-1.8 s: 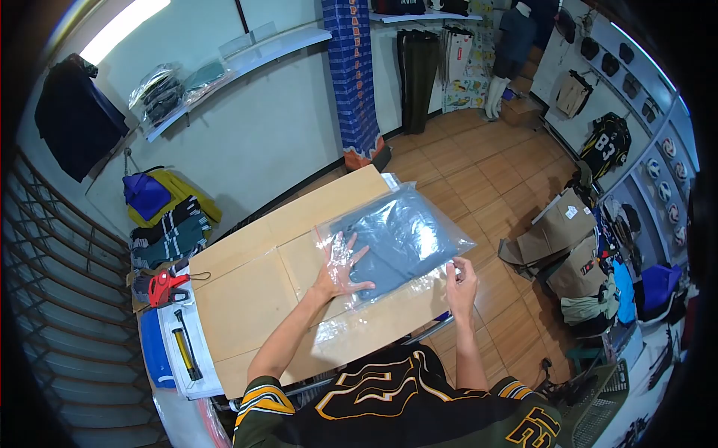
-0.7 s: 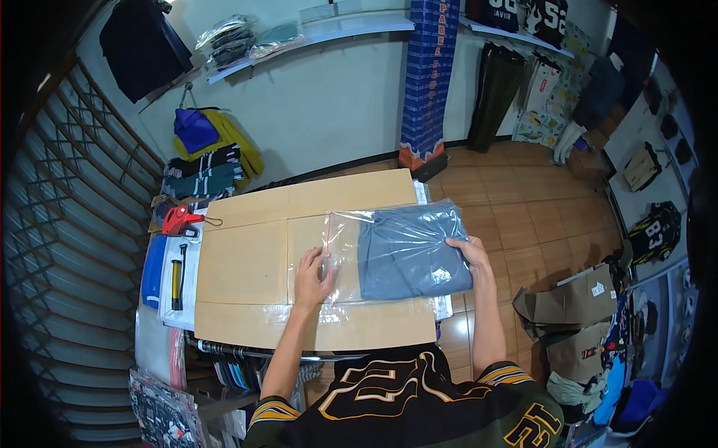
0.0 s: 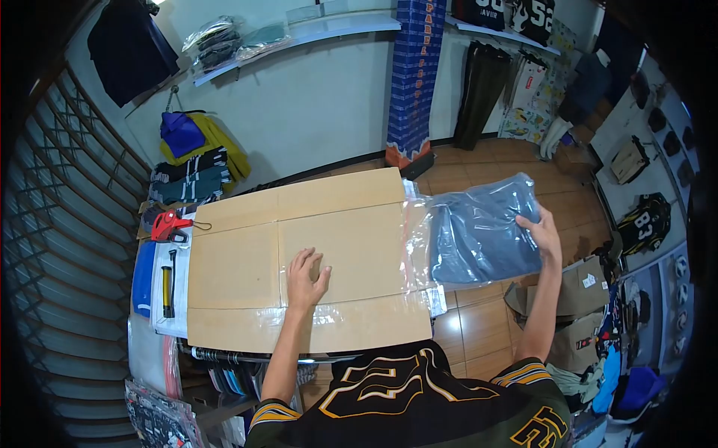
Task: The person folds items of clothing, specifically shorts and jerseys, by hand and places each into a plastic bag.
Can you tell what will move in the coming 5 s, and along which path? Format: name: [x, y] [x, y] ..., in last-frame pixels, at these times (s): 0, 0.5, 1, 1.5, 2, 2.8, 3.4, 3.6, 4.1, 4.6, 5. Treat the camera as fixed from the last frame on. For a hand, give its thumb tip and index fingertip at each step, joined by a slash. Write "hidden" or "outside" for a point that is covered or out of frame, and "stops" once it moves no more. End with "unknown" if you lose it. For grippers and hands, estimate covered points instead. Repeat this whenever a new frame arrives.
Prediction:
grey shorts in clear zip bag: [477, 235] [500, 210] [379, 254] [373, 258] [380, 247] [376, 265] stops
left hand: [328, 270]/[320, 257] [332, 273]/[324, 258] [315, 295]/[307, 283] [325, 308]/[321, 297] [342, 299]/[338, 282] [323, 322]/[307, 296] [305, 318]/[299, 303] [305, 318]/[299, 303] [310, 318]/[302, 306] [311, 320]/[305, 308] [316, 321]/[307, 307]
right hand: [517, 218]/[518, 203] [540, 200]/[540, 173] [399, 210]/[388, 191] [400, 231]/[405, 212] [424, 309]/[434, 305] [419, 334]/[424, 329] [418, 338]/[427, 333] [418, 336]/[428, 332] [415, 337]/[427, 334] stops

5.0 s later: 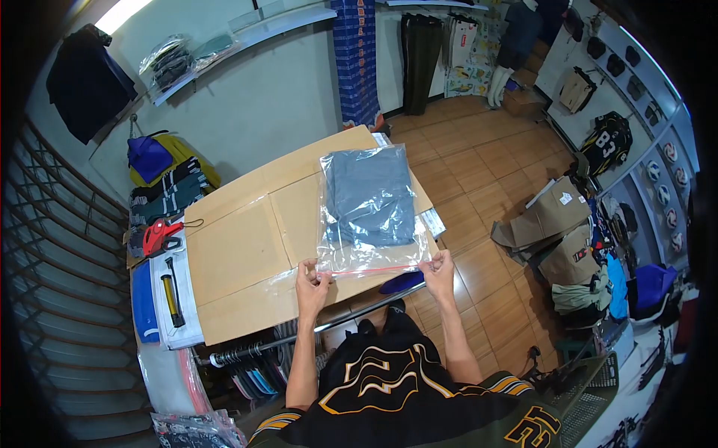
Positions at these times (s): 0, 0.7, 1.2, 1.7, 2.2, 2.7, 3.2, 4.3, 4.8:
left hand: [328, 271]/[316, 262] [335, 272]/[330, 261] [340, 274]/[339, 264] [342, 271]/[334, 260] [348, 272]/[344, 262] [352, 271]/[349, 263] [354, 270]/[352, 264] [362, 271]/[357, 264] [366, 271]/[361, 264]
right hand: [420, 261]/[432, 257] [417, 264]/[430, 258] [413, 263]/[425, 259] [409, 264]/[420, 261] [405, 264]/[417, 261] [403, 265]/[415, 261] [400, 265]/[412, 261] stops

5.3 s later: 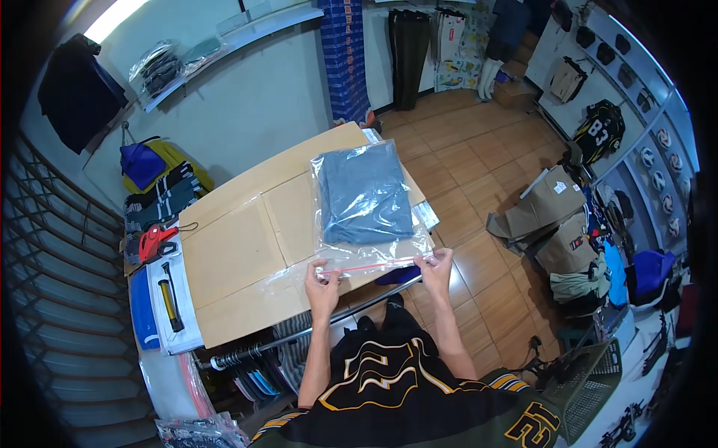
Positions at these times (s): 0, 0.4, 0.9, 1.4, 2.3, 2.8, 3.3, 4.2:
grey shorts in clear zip bag: [365, 203] [365, 205] [367, 204] [380, 206] [486, 201] [467, 132] [417, 103] [311, 47]
left hand: [337, 269]/[327, 263] [321, 271]/[318, 264] [320, 243]/[301, 236] [351, 220]/[335, 222] [482, 177]/[477, 175] [449, 117]/[431, 111] [398, 95]/[394, 96] [307, 51]/[288, 53]
right hand: [415, 256]/[433, 250] [427, 254]/[435, 249] [424, 231]/[433, 226] [422, 234]/[424, 231] [500, 210]/[493, 209] [485, 134]/[475, 130] [426, 96]/[413, 95] [318, 39]/[303, 38]

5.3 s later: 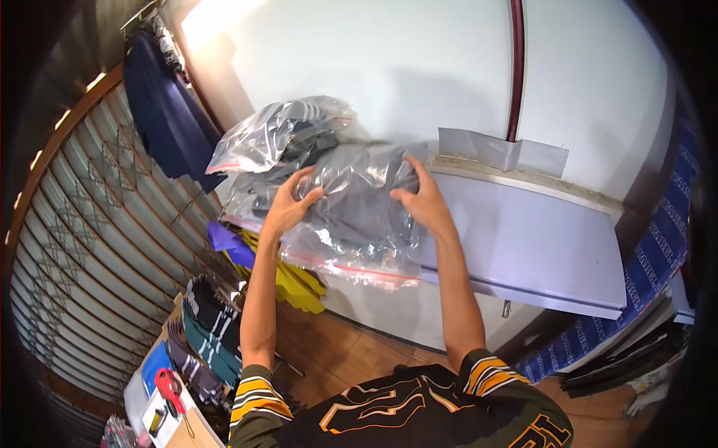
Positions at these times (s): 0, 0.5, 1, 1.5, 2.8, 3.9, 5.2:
left hand: [323, 197]/[316, 172] [325, 188]/[323, 173] [339, 165]/[335, 149] [360, 160]/[363, 147] [432, 330]/[446, 313] [508, 436]/[505, 431] unknown
right hand: [396, 194]/[405, 161] [383, 188]/[405, 170] [384, 154]/[404, 136] [368, 158]/[389, 147] [473, 360]/[472, 356] outside unknown

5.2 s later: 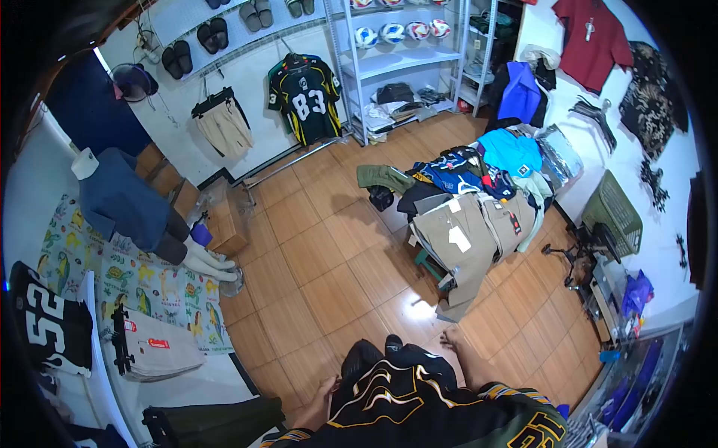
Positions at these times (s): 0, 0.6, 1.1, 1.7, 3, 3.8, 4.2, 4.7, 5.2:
olive green shorts: [384, 177] [384, 177] [384, 177] [385, 173] [389, 137] [454, 216] [440, 362] [502, 408] [566, 428]
left hand: [339, 376]/[341, 379] [331, 289]/[331, 294] [355, 205]/[351, 211] [365, 186]/[364, 187] [393, 144]/[395, 140] [449, 225]/[475, 210] [438, 335]/[459, 344] [506, 411]/[516, 408] [559, 421]/[567, 423]
right hand: [442, 331]/[440, 333] [429, 280]/[428, 284] [423, 265]/[421, 269] [430, 204]/[431, 210] [415, 218]/[415, 222] [443, 233]/[470, 231] [440, 369]/[443, 382] [476, 435]/outside [536, 442]/[553, 441]

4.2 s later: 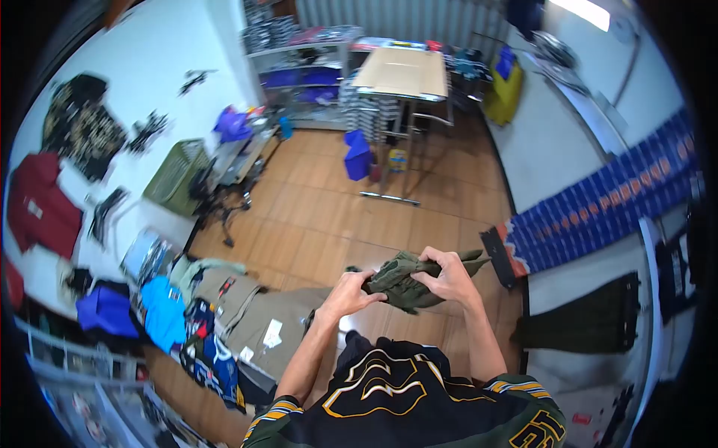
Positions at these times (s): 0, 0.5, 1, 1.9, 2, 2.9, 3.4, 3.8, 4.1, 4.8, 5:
olive green shorts: [409, 280] [404, 196] [378, 123] [385, 67] [385, 64] [389, 69] [391, 70] [394, 67] [394, 62] [393, 51] [396, 57]
left hand: [385, 299]/[377, 276] [401, 192]/[392, 186] [375, 137]/[372, 129] [367, 69]/[367, 65] [369, 61]/[369, 56] [315, 94]/[315, 96] [338, 79]/[339, 81] [358, 62]/[360, 63] [372, 56]/[375, 58] [400, 59]/[408, 57] [404, 64]/[412, 62]
right hand: [415, 275]/[422, 264] [432, 198]/[441, 183] [401, 143]/[392, 129] [421, 72]/[419, 68] [422, 65]/[422, 60] unknown

